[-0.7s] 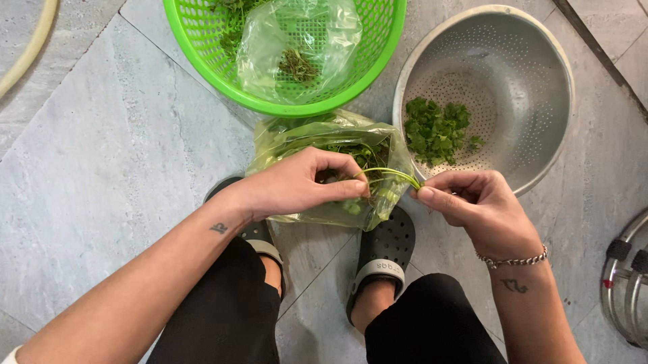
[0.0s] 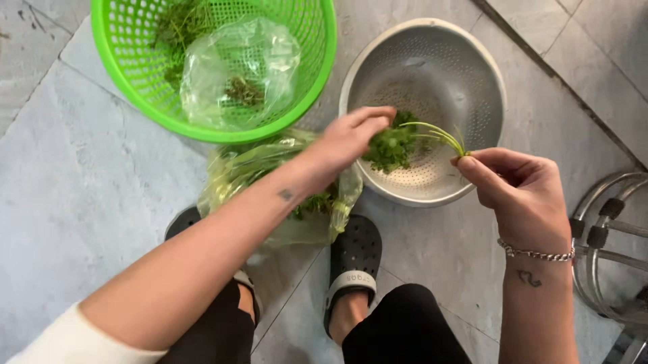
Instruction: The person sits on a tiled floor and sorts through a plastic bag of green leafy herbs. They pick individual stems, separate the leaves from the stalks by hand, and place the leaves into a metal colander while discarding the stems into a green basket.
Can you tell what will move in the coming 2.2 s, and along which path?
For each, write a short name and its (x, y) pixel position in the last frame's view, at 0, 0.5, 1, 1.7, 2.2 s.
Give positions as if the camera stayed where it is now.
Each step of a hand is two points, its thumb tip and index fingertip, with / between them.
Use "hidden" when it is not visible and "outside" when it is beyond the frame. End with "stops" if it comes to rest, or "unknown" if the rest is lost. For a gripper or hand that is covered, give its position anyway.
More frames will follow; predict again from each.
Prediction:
green leafy herb sprig: (425, 131) (350, 121) (260, 52) outside hidden
left hand: (386, 119)/(399, 111) (348, 128)/(363, 94) (249, 52)/(246, 47) (169, 0)/(163, 15) outside/(143, 7)
right hand: (461, 162)/(458, 164) (361, 133)/(367, 138) (272, 58)/(278, 67) (246, 68)/(248, 65) (276, 78)/(284, 93)

